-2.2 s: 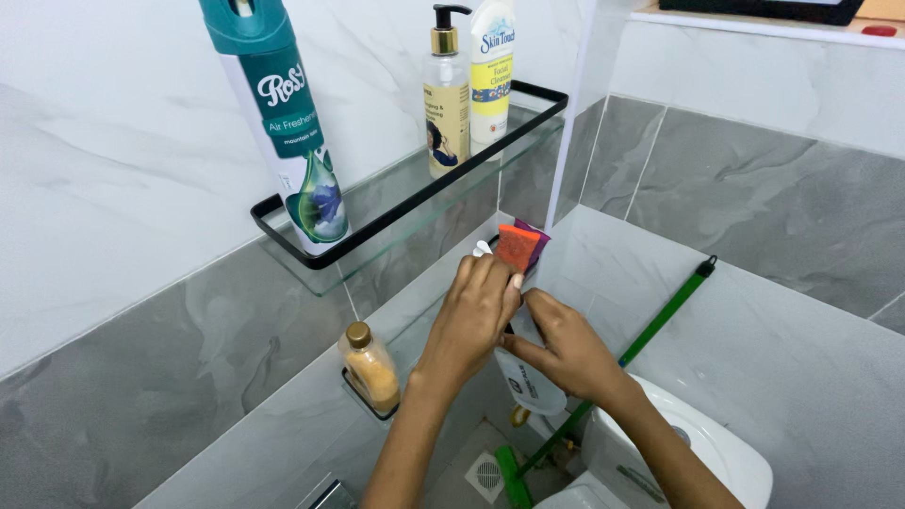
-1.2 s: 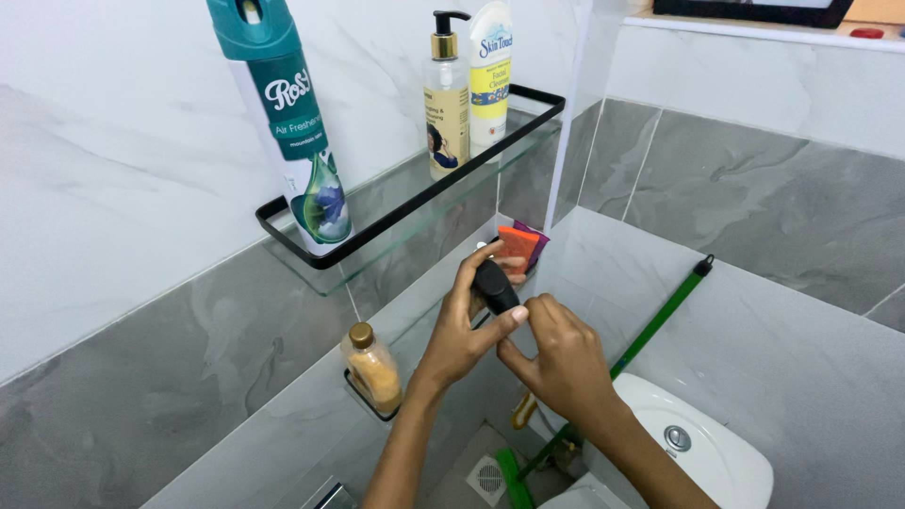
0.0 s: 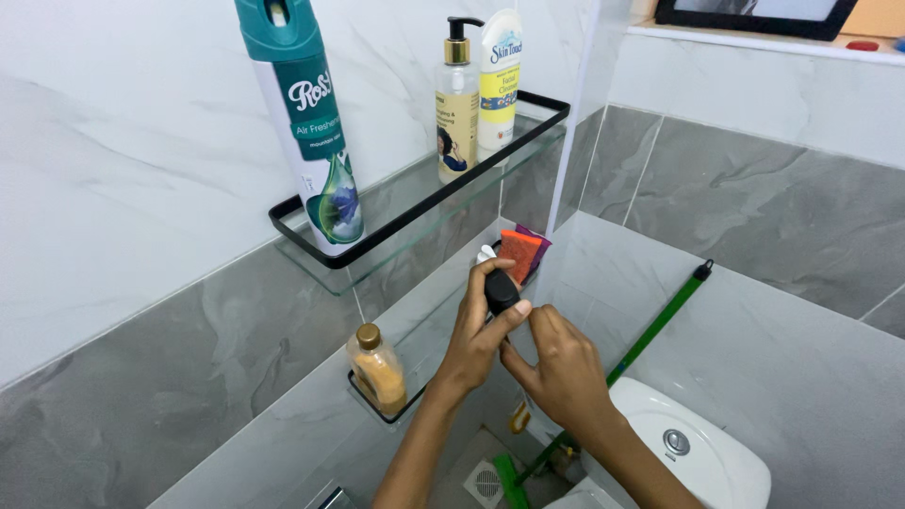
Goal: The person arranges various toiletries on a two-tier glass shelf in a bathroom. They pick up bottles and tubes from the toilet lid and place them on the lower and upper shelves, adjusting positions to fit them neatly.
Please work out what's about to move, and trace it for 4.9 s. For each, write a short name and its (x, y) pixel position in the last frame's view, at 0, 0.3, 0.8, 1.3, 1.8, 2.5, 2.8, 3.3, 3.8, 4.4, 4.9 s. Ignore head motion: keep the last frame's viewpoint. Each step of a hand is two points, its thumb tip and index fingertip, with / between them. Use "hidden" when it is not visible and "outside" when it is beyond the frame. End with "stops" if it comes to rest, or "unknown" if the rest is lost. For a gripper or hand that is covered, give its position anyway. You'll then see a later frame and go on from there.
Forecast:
clear Adidas shower gel bottle with black cap: (522, 344) (521, 341) (524, 352) (527, 362) (533, 365) (546, 346) (547, 350) (539, 350) stops
left hand: (523, 308)/(510, 265) (524, 302)/(515, 267) (518, 280)/(526, 276) (516, 279)/(522, 288) (519, 276)/(524, 296) (563, 318)/(545, 283) (570, 324)/(547, 285) (561, 314)/(544, 272) (553, 295)/(534, 269) (508, 263)/(536, 249) (521, 266)/(542, 262)
right hand: (504, 345)/(531, 334) (505, 344)/(531, 331) (502, 345)/(530, 338) (501, 345)/(529, 339) (506, 345)/(532, 338) (527, 339)/(549, 324) (525, 340)/(549, 319) (517, 343)/(545, 323) (517, 338)/(542, 319) (528, 325)/(549, 325) (534, 329)/(536, 315)

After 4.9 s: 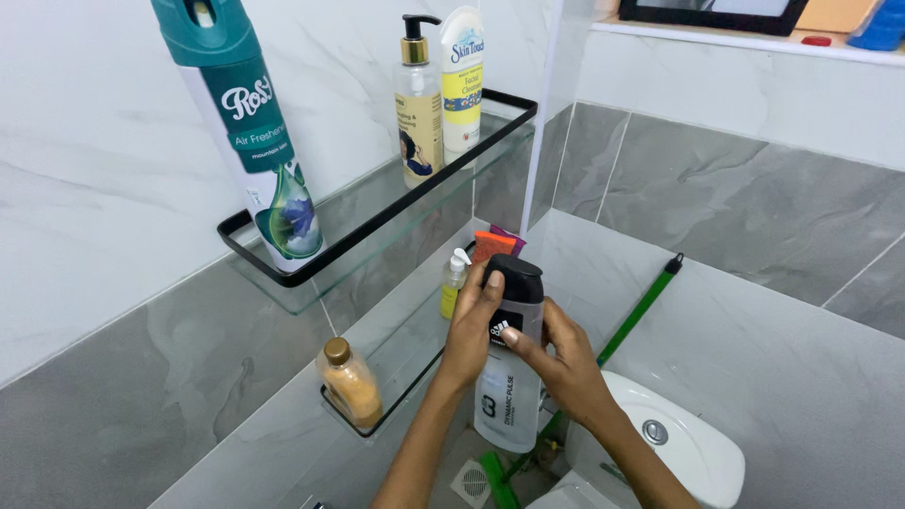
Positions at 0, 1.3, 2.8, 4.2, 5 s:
clear Adidas shower gel bottle with black cap: (511, 358) (514, 367) (427, 298) (495, 347) (398, 330)
left hand: (495, 272)/(518, 267) (501, 285)/(515, 270) (404, 287)/(398, 255) (390, 289)/(412, 276) (385, 287)/(373, 274)
right hand: (512, 336)/(514, 321) (549, 311)/(513, 303) (424, 302)/(445, 297) (490, 370)/(513, 332) (398, 332)/(415, 317)

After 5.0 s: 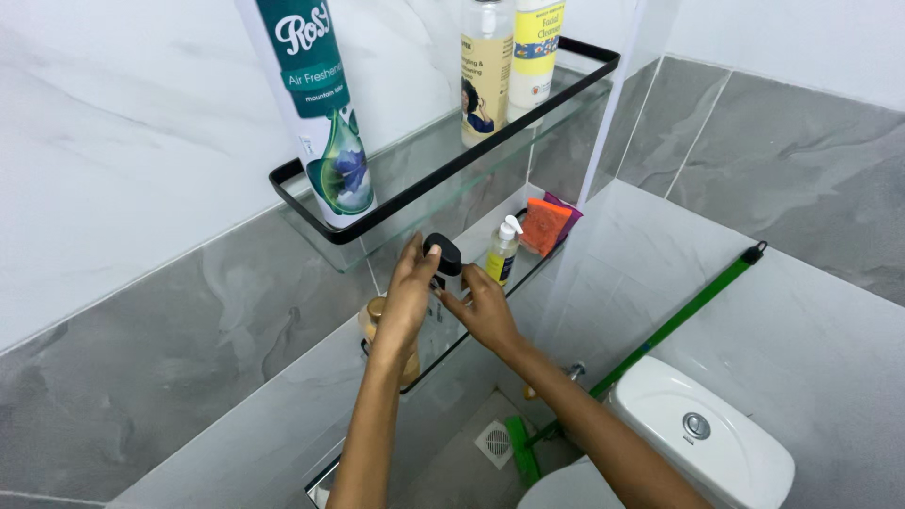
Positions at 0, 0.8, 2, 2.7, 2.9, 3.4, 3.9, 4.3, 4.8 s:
amber soap bottle with white pump: hidden hidden outside outside outside (571, 463) (540, 353) (490, 314) (511, 297)
left hand: (433, 249)/(420, 234) (440, 259)/(415, 243) (582, 478)/(585, 465) outside/(563, 508) outside/(557, 506) (564, 503)/(564, 453) (565, 377)/(524, 324) (517, 317)/(476, 285) (525, 294)/(494, 267)
right hand: (440, 296)/(459, 283) (433, 311)/(451, 279) (627, 485)/(629, 487) outside outside (570, 469)/(573, 456) (555, 333)/(549, 323) (519, 334)/(507, 285) (507, 318)/(520, 255)

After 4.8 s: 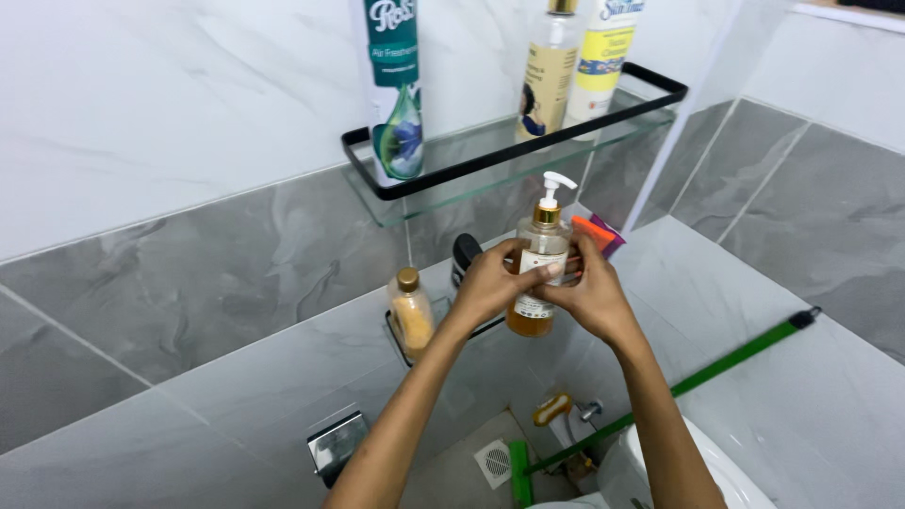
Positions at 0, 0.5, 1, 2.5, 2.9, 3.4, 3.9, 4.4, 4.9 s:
clear Adidas shower gel bottle with black cap: (465, 264) (465, 264) (465, 264) (457, 284) (453, 283) (452, 294) (450, 296) stops
amber soap bottle with white pump: (539, 269) (565, 274) (576, 262) (495, 269) (485, 274) (489, 276) (495, 286) stops
left hand: (553, 272)/(531, 247) (557, 335)/(555, 264) (576, 323)/(546, 250) (454, 266)/(465, 265) (446, 278)/(463, 259) (471, 289)/(470, 249) (474, 286)/(470, 239) (479, 276)/(480, 226) (511, 275)/(505, 216)
right hand: (532, 291)/(556, 239) (570, 301)/(584, 238) (570, 286)/(584, 220) (476, 270)/(517, 241) (471, 276)/(503, 247) (469, 285)/(508, 255) (518, 300)/(552, 269) (523, 273)/(549, 262) (533, 279)/(568, 249)

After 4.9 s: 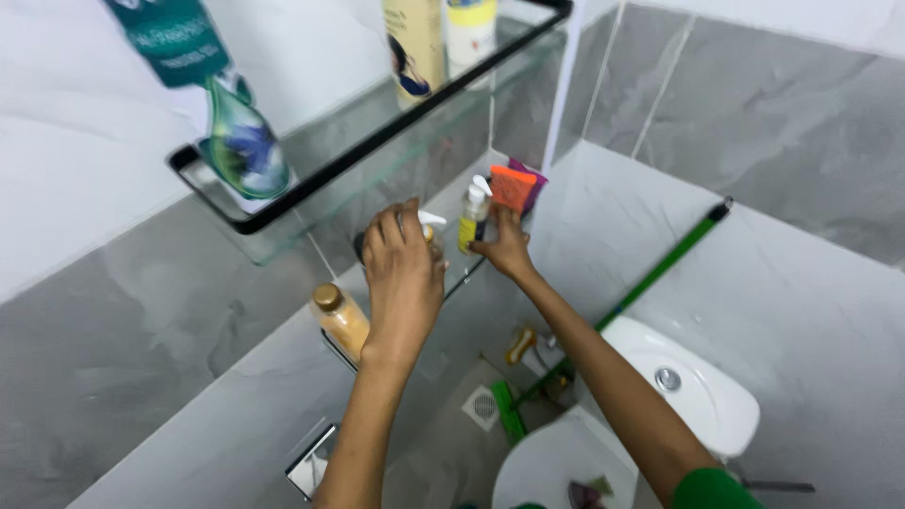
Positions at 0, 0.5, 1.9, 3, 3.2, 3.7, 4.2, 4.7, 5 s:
tapered maroon shampoo bottle: (581, 495) (581, 495) (585, 448) (582, 266) (566, 255) (483, 63) outside (297, 54) (300, 56)
left hand: (442, 263)/(415, 202) (569, 354)/(572, 317) (560, 460)/(551, 423) (592, 322)/(583, 285) (579, 315)/(568, 274) (475, 258)/(387, 156) (204, 172)/outside (228, 190)/(28, 102) (179, 187)/outside
right hand: (469, 246)/(496, 204) (608, 360)/(630, 340) (607, 446)/(602, 433) (598, 266)/(583, 221) (581, 235)/(568, 202) (498, 14)/outside outside (275, 27)/outside (280, 39)/outside

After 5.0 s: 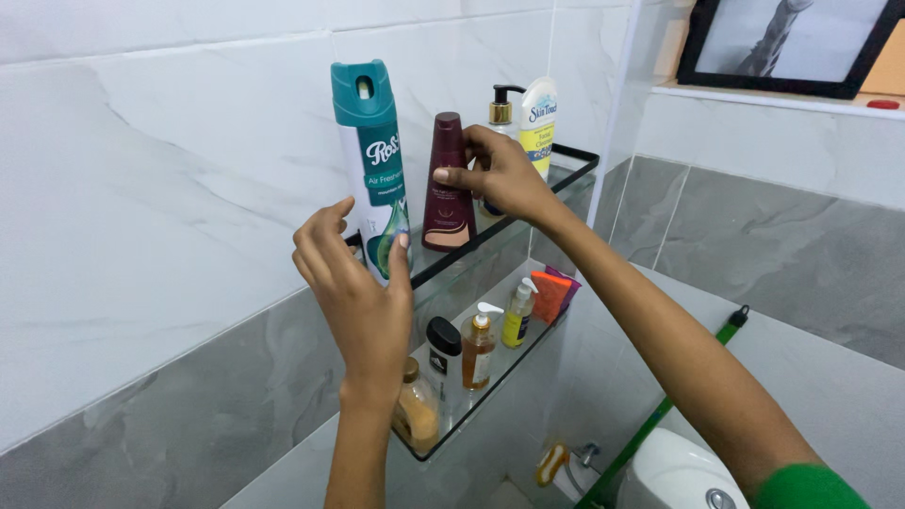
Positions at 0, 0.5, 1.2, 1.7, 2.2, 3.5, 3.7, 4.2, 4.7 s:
tapered maroon shampoo bottle: (448, 185) (500, 282) stops
stacked jars with orange and black lids: outside outside outside outside outside outside outside outside (665, 440)
left hand: (403, 242)/(349, 205) (448, 253)/(425, 225) (642, 416)/(638, 386) outside outside outside outside outside (667, 481)/(639, 400)
right hand: (438, 177)/(449, 153) (477, 172)/(487, 160) (648, 384)/(653, 377) outside outside outside outside outside (656, 481)/(698, 411)

